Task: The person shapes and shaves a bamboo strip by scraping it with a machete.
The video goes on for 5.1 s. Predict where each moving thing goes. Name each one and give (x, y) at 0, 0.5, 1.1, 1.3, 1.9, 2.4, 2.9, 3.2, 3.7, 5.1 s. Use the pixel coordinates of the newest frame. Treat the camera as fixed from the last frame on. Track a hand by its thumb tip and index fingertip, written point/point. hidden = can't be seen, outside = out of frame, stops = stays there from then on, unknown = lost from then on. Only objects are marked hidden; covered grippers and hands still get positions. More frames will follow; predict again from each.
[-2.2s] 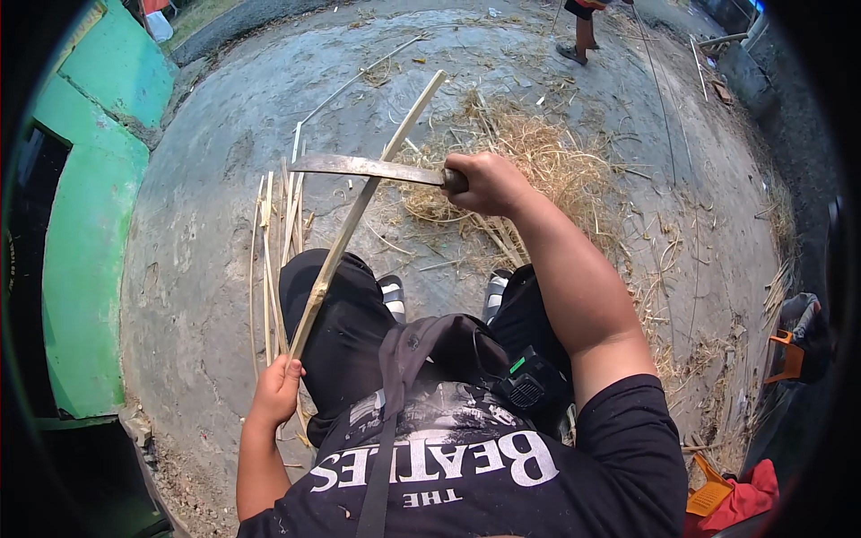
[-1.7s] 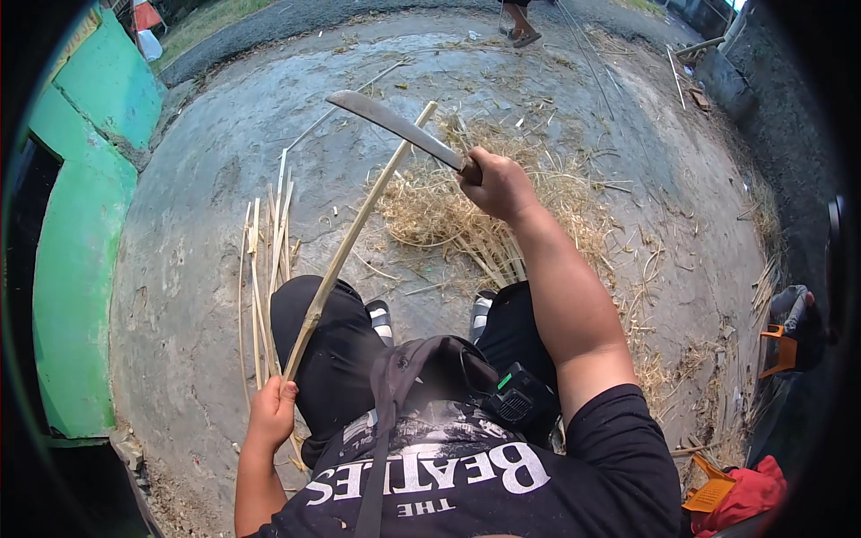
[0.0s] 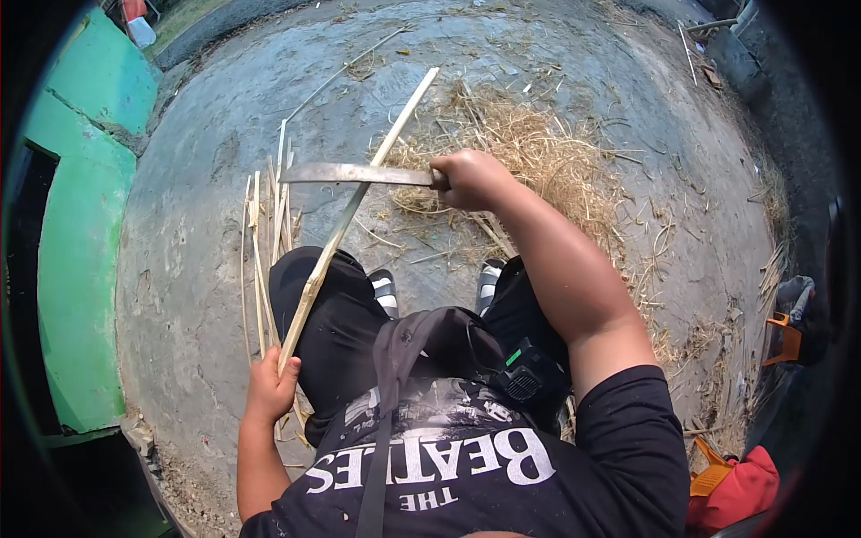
machete with wooden handle: (370, 174) (366, 195) (393, 155) (374, 172) (394, 155) (370, 211) (379, 214) (416, 136) (364, 208) (401, 163)
long bamboo strip: (344, 219) (363, 226) (366, 234) (366, 227) (371, 229) (375, 232) (375, 228) (375, 228) (373, 225) (378, 221)
left hand: (306, 357)/(290, 363) (323, 368)/(298, 372) (307, 358)/(291, 368) (315, 357)/(296, 366) (326, 366)/(299, 366) (329, 371)/(297, 368) (330, 366)/(299, 365) (320, 361)/(297, 365) (314, 360)/(297, 366) (314, 348)/(300, 359)
right hand: (456, 186)/(457, 177) (450, 207)/(447, 201) (455, 198)/(451, 190) (446, 200)/(442, 193) (459, 192)/(457, 185) (451, 206)/(447, 201) (464, 193)/(461, 186) (470, 183)/(468, 177) (447, 216)/(443, 207) (466, 190)/(461, 186)

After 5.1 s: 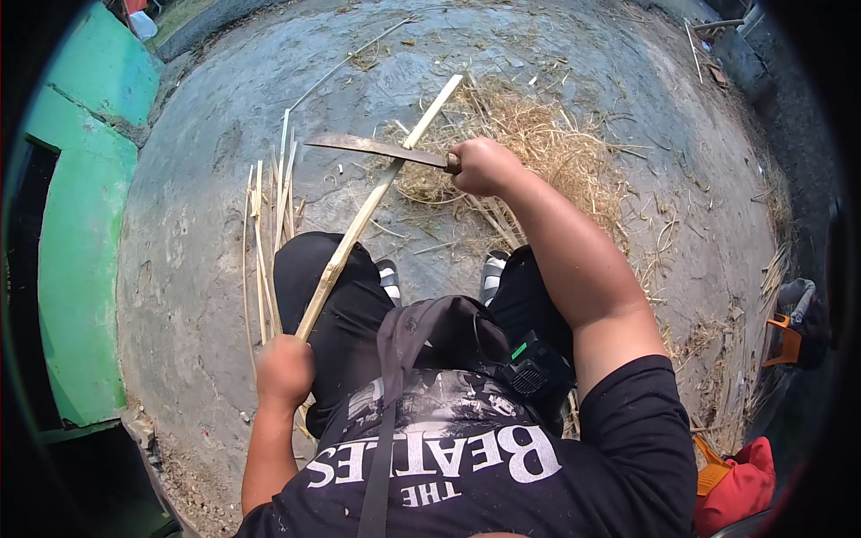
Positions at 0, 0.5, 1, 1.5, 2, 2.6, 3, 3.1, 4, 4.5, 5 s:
machete with wooden handle: (387, 151) (361, 150) (354, 165) (354, 195) (357, 208) (366, 151) (371, 160) (398, 176) (400, 118) (414, 112) (426, 102)
long bamboo strip: (366, 211) (359, 204) (351, 206) (354, 230) (359, 228) (352, 207) (353, 212) (359, 217) (358, 202) (349, 230) (365, 230)
left hand: (306, 344)/(293, 355) (304, 348)/(293, 359) (300, 357)/(292, 369) (304, 379)/(296, 386) (306, 374)/(296, 380) (306, 368)/(297, 371) (305, 369)/(296, 375) (302, 366)/(295, 373) (300, 359)/(291, 364) (300, 379)/(283, 381) (298, 373)/(284, 380)
right hand: (455, 176)/(450, 173) (434, 180)/(434, 173) (434, 178)/(436, 171) (434, 187)/(433, 179) (442, 176)/(440, 170) (440, 156)/(445, 156) (449, 164)/(457, 153) (461, 164)/(470, 154) (466, 143)/(470, 144) (472, 145)/(475, 142) (480, 137)/(481, 137)

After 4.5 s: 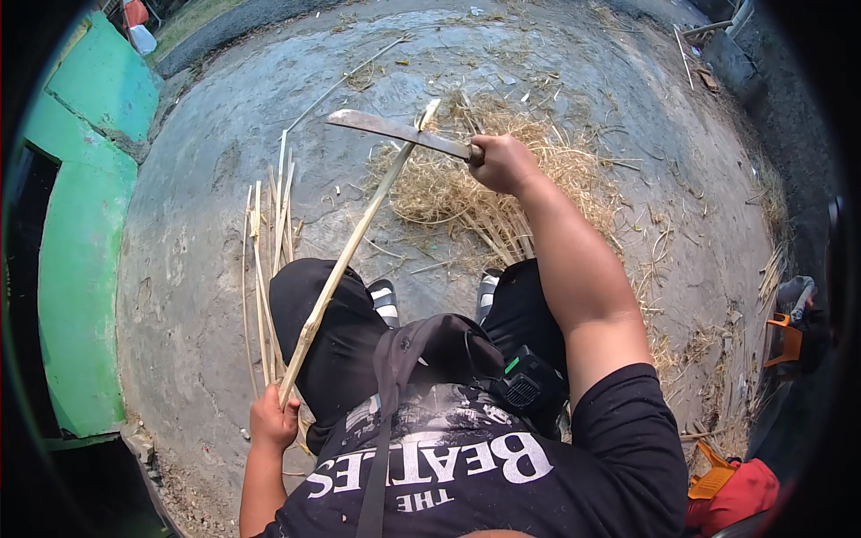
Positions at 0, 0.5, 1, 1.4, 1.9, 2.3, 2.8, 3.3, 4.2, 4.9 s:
machete with wooden handle: (410, 134) (422, 124) (442, 111) (432, 117) (443, 107) (375, 221) (441, 100) (450, 94) (514, 156) (477, 135)
long bamboo strip: (348, 250) (364, 250) (369, 245) (359, 247) (364, 257) (365, 247) (371, 237) (359, 245) (366, 247) (292, 226)
left hand: (301, 394)/(284, 397) (299, 389)/(285, 395) (306, 379)/(293, 386) (294, 393)/(286, 400) (299, 397)/(285, 388) (292, 399)/(288, 382) (292, 391)/(287, 373) (291, 393)/(288, 375) (289, 392)/(288, 375) (272, 382)/(275, 370)
right hand: (468, 165)/(470, 163) (475, 158)/(476, 158) (482, 156)/(482, 151) (480, 155)/(481, 154) (484, 147)/(487, 149) (450, 197)/(450, 190) (489, 147)/(493, 141) (485, 153)/(493, 149) (507, 179)/(519, 188) (495, 175)/(501, 183)

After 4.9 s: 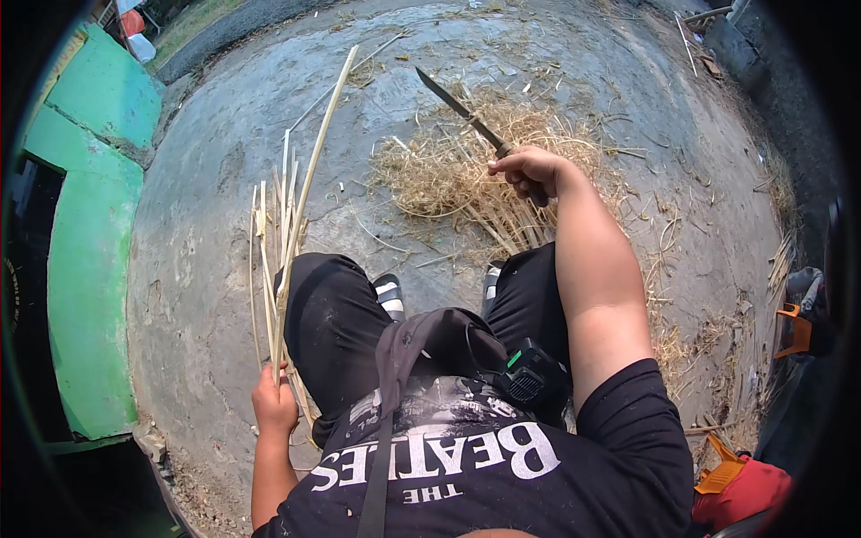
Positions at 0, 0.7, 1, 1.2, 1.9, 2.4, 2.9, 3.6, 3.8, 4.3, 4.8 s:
machete with wooden handle: (479, 126) (531, 142) (468, 165) (461, 126) (456, 109) (468, 89) (475, 78) (482, 70) (477, 71) (486, 68) (352, 208)
long bamboo strip: (297, 222) (308, 229) (305, 229) (306, 228) (264, 207) (320, 204) (349, 221) (394, 241) (385, 251) (347, 236) (365, 244)
left hand: (279, 376)/(282, 365) (285, 375)/(287, 364) (286, 377)/(287, 364) (283, 378)/(284, 364) (244, 367)/(244, 346) (269, 375)/(269, 349) (279, 381)/(283, 356) (281, 389)/(287, 369) (280, 392)/(285, 373) (269, 394)/(273, 371) (314, 374)/(295, 376)
right hand: (499, 167)/(505, 175) (514, 165)/(523, 171) (499, 199)/(508, 200) (502, 163)/(507, 155) (497, 152)/(509, 139) (489, 144)/(501, 137) (479, 136)/(494, 137) (485, 129)/(497, 113) (475, 135)/(501, 85) (479, 129)/(509, 79) (437, 208)/(431, 198)

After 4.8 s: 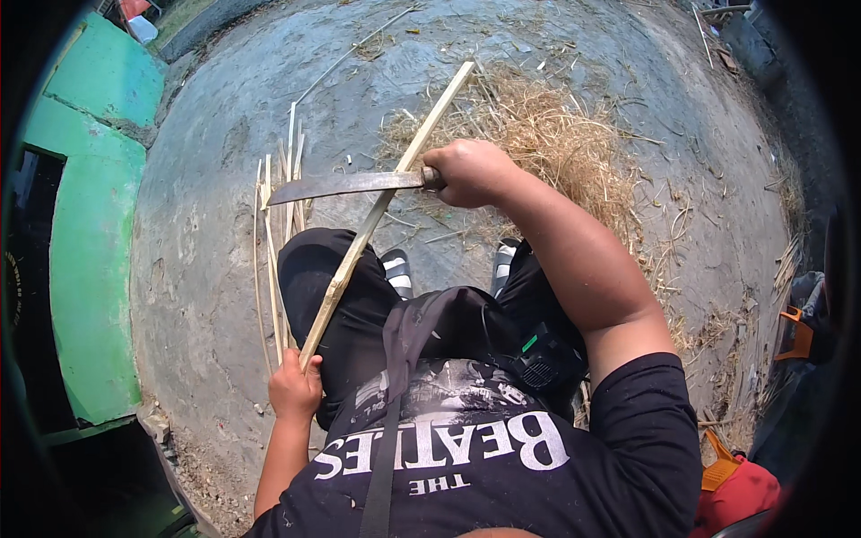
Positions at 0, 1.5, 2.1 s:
machete with wooden handle: (361, 182) (403, 114) (369, 210)
right hand: (450, 183)/(443, 172) (467, 160)/(464, 155) (461, 176)/(454, 171)

